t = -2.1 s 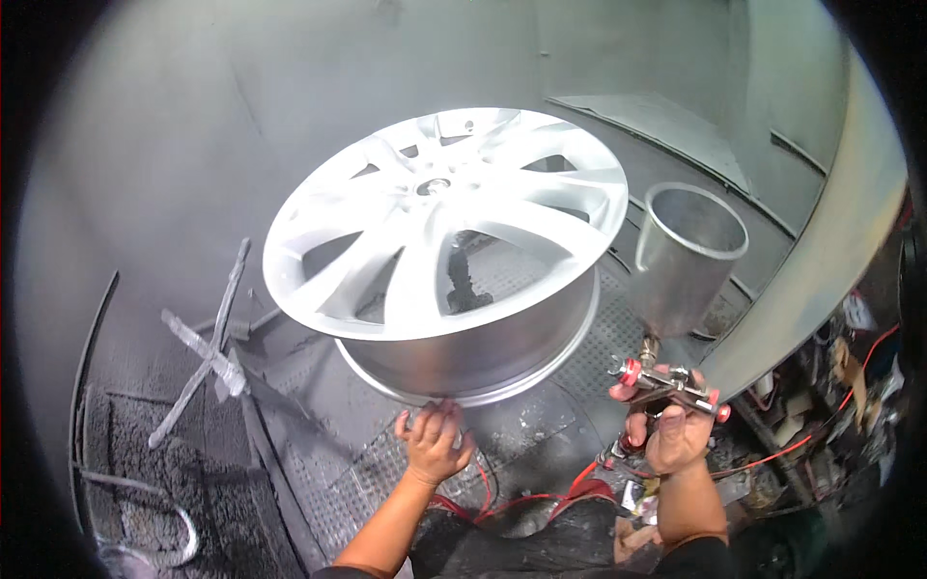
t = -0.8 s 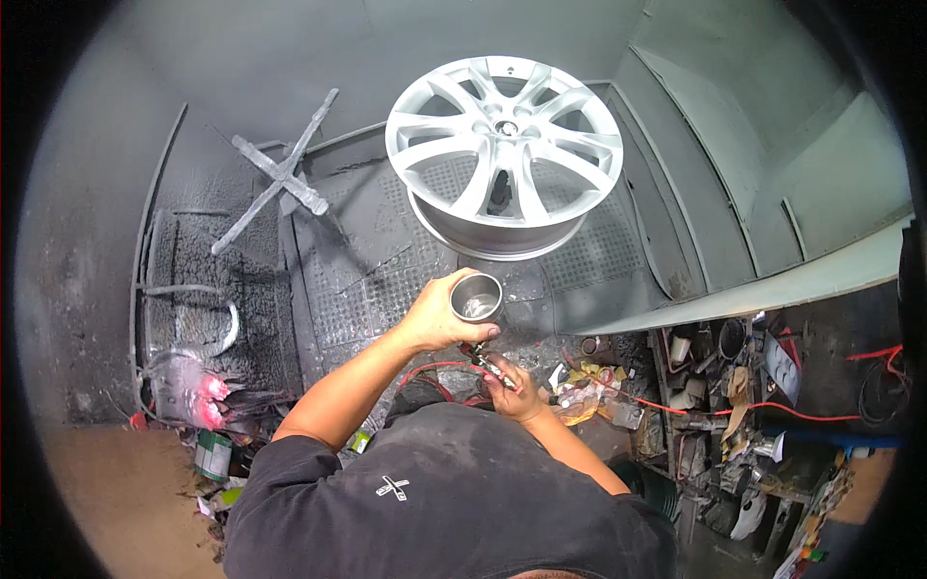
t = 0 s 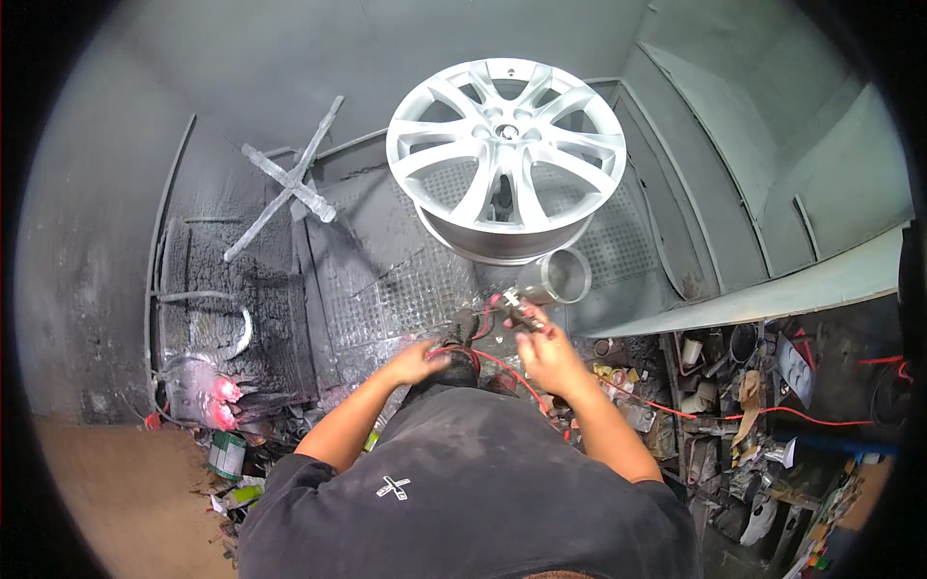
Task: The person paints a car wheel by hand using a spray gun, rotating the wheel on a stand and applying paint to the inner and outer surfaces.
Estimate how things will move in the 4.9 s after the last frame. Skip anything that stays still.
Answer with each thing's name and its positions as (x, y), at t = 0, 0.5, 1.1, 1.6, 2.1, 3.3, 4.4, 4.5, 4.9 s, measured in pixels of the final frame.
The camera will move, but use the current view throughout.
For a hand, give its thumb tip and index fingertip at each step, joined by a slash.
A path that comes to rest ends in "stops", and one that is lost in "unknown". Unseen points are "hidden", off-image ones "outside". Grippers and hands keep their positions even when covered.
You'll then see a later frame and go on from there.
spray gun with metal cup and red air hose: (535, 300) (621, 247) (540, 231) (563, 198) (563, 182) (567, 180) (563, 178) (557, 182) (518, 201)
left hand: (448, 362)/(440, 343) (416, 238)/(417, 245) (422, 215)/(424, 220) (473, 275)/(477, 278) (473, 270)/(475, 273) (441, 253)/(444, 254) (432, 242)/(437, 246) (436, 245)/(441, 249) (474, 276)/(477, 279)
right hand: (519, 336)/(514, 315) (591, 276)/(594, 260) (519, 261)/(518, 245) (543, 227)/(539, 228) (549, 214)/(542, 218) (553, 214)/(552, 191) (549, 208)/(550, 188) (544, 215)/(545, 194) (497, 239)/(499, 216)

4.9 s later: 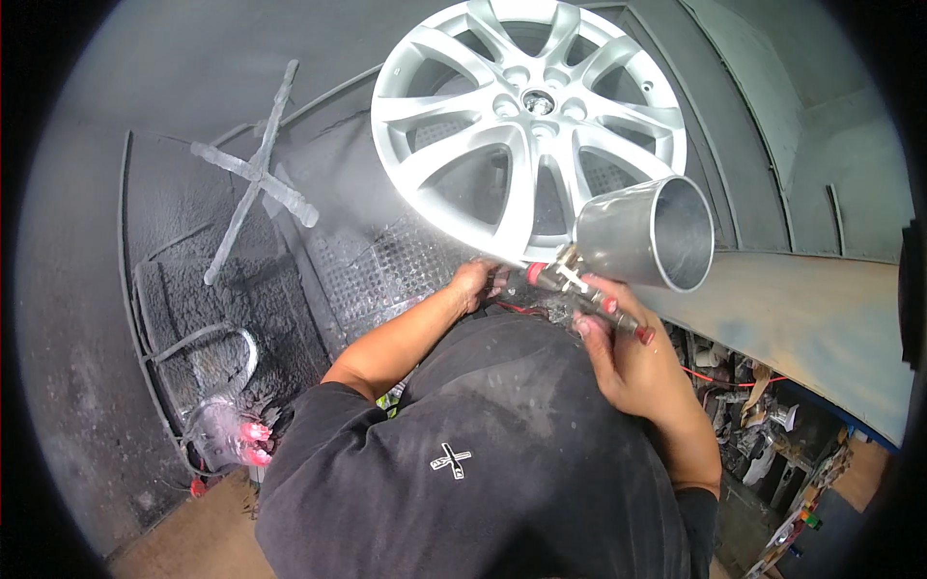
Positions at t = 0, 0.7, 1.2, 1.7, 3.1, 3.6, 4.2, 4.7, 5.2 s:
spray gun with metal cup and red air hose: (604, 272) (652, 239) (618, 265) (673, 231) (646, 298) (691, 277) (764, 266) (772, 234) (701, 212)
left hand: (497, 262)/(501, 265) (453, 238)/(455, 231) (492, 258)/(498, 254) (431, 213)/(436, 208) (464, 244)/(464, 241) (509, 264)/(515, 258) (518, 262)/(524, 261) (490, 258)/(496, 256) (473, 255)/(485, 261)
right hand: (578, 331)/(578, 294) (629, 287)/(631, 252) (590, 319)/(592, 276) (647, 269)/(650, 235) (638, 351)/(634, 311) (657, 323)/(664, 281) (733, 285)/(736, 280) (743, 251)/(751, 245) (672, 256)/(670, 265)

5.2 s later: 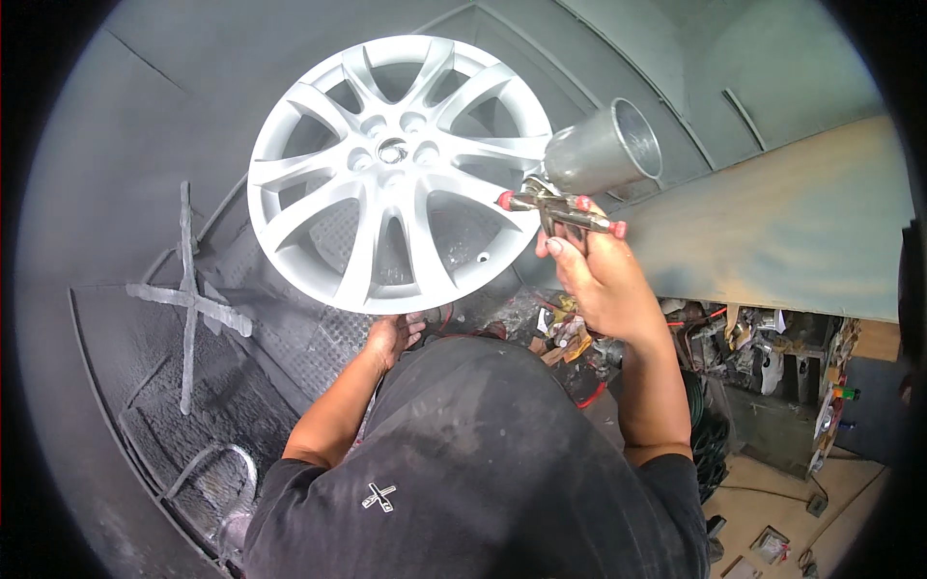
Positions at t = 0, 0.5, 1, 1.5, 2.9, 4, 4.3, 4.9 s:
spray gun with metal cup and red air hose: (571, 191) (639, 181) (628, 183) (577, 185) (589, 189) (554, 199) (614, 200) (609, 212)
left hand: (399, 306)/(413, 307) (356, 290)/(361, 289) (329, 277)/(337, 272) (380, 292)/(393, 292) (354, 283)/(362, 280) (382, 293)/(388, 292) (347, 284)/(358, 279) (333, 272)/(340, 266)
right hand: (554, 248)/(559, 256) (610, 214)/(619, 191) (608, 216)/(616, 189) (555, 230)/(555, 227) (564, 229)/(566, 218) (527, 247)/(529, 242) (586, 238)/(592, 217) (584, 248)/(589, 234)

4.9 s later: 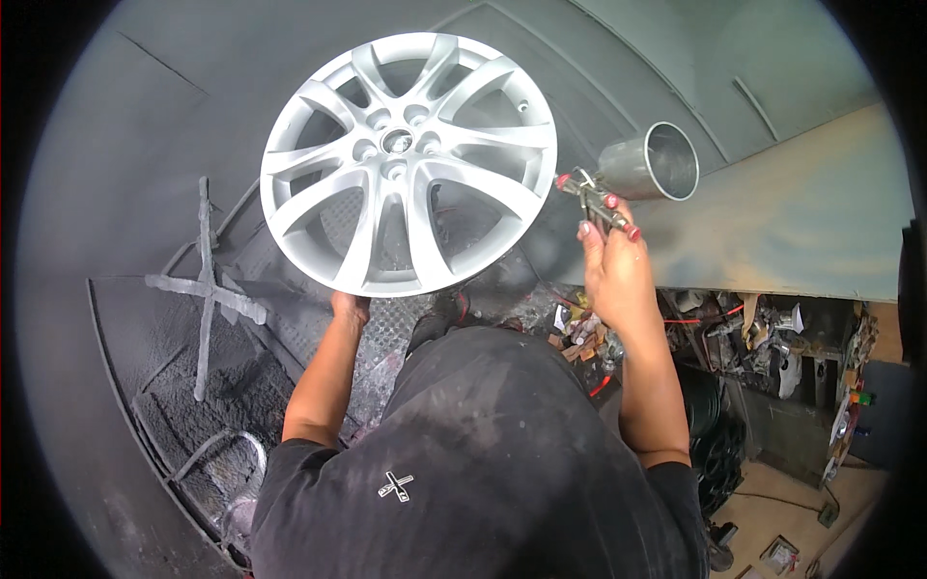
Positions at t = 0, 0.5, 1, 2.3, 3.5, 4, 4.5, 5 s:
spray gun with metal cup and red air hose: (613, 190) (570, 251) (550, 105) (596, 143) (601, 81) (647, 86) (571, 11) (444, 17)
left hand: (348, 263)/(356, 258) (432, 326)/(433, 324) (400, 327)/(398, 325) (414, 300)/(419, 299) (388, 282)/(405, 288) (360, 269)/(366, 267) (402, 289)/(411, 292) (405, 287)/(416, 290)
right hand: (589, 225)/(594, 213) (563, 298)/(546, 276) (539, 160)/(540, 140) (588, 198)/(582, 167) (571, 122)/(574, 131) (625, 121)/(608, 110) (551, 43)/(550, 55) (437, 59)/(455, 77)

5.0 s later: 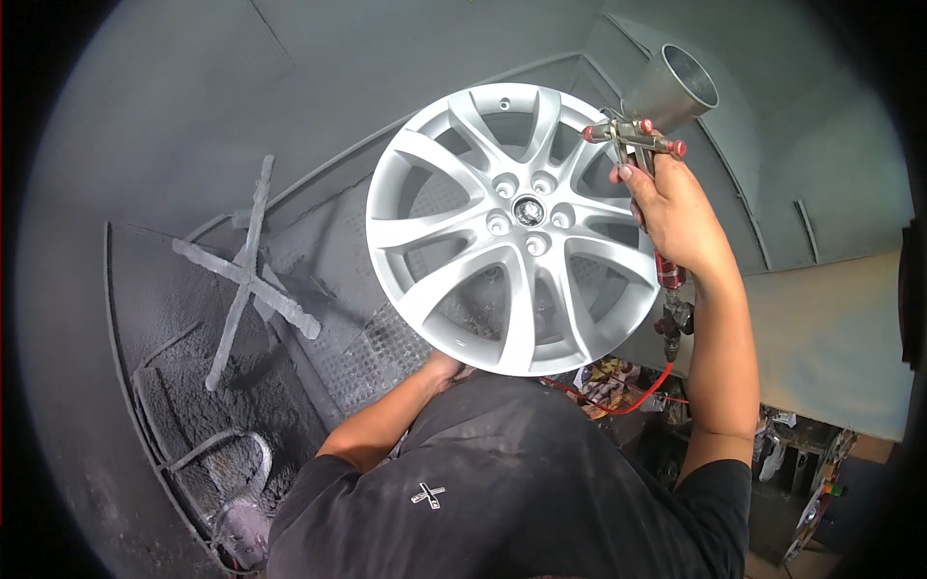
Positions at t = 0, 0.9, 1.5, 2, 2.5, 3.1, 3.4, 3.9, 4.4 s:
silver alloy car wheel: (519, 227) (501, 229) stops
spray gun with metal cup and red air hose: (643, 126) (542, 129) (586, 118) (586, 116) (549, 134) (587, 109) (560, 119) (562, 134) (590, 104)
left hand: (472, 337)/(480, 341) (435, 324)/(441, 327) (427, 303)/(434, 299) (453, 334)/(464, 332) (431, 316)/(441, 315) (435, 322)/(447, 320) (458, 338)/(470, 340) (419, 306)/(430, 304) (445, 326)/(456, 324)
right hand: (628, 169)/(629, 187) (536, 188)/(545, 185) (577, 161)/(590, 178) (574, 161)/(590, 173) (546, 192)/(551, 179) (580, 150)/(583, 140) (553, 166)/(563, 164) (560, 179)/(566, 166) (574, 146)/(580, 140)

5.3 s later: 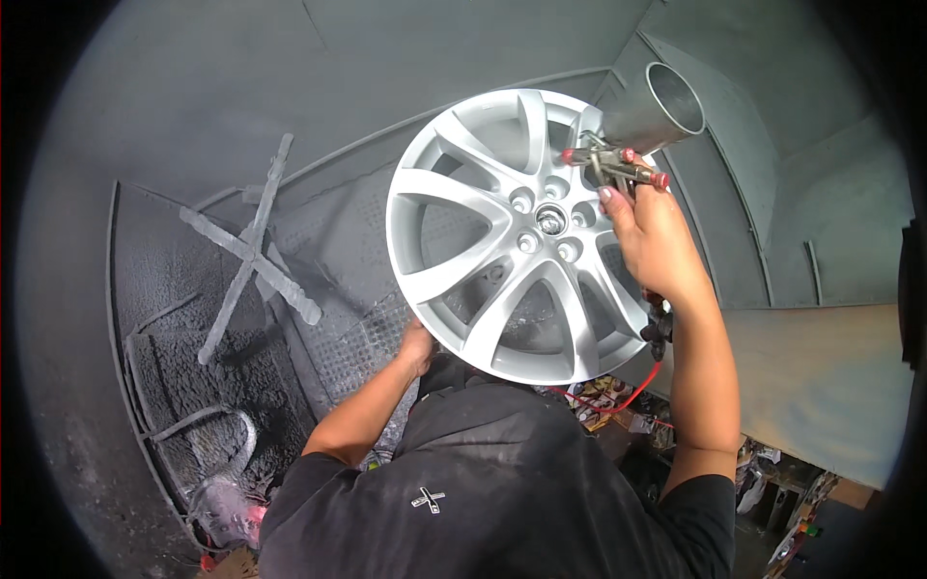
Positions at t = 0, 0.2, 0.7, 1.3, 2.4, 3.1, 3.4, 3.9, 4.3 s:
silver alloy car wheel: (536, 233) (536, 235) (537, 233) (534, 233) (528, 229) (518, 222) (514, 214) (514, 206) (500, 200)
spray gun with metal cup and red air hose: (624, 148) (608, 139) (640, 125) (659, 136) (648, 106) (770, 287) (742, 322) (723, 348) (724, 345)
left hand: (433, 316)/(442, 311) (448, 327)/(458, 324) (437, 314)/(443, 312) (440, 317)/(447, 317) (433, 312)/(432, 307) (403, 187)/(400, 185) (423, 273)/(423, 267) (524, 371)/(530, 369) (416, 286)/(419, 284)
right hand: (618, 191)/(623, 173) (593, 188)/(597, 178) (626, 166)/(633, 153) (639, 168)/(646, 162) (629, 143)/(638, 160) (748, 304)/(742, 314) (723, 338)/(719, 351) (705, 370)/(704, 368) (707, 364)/(702, 358)

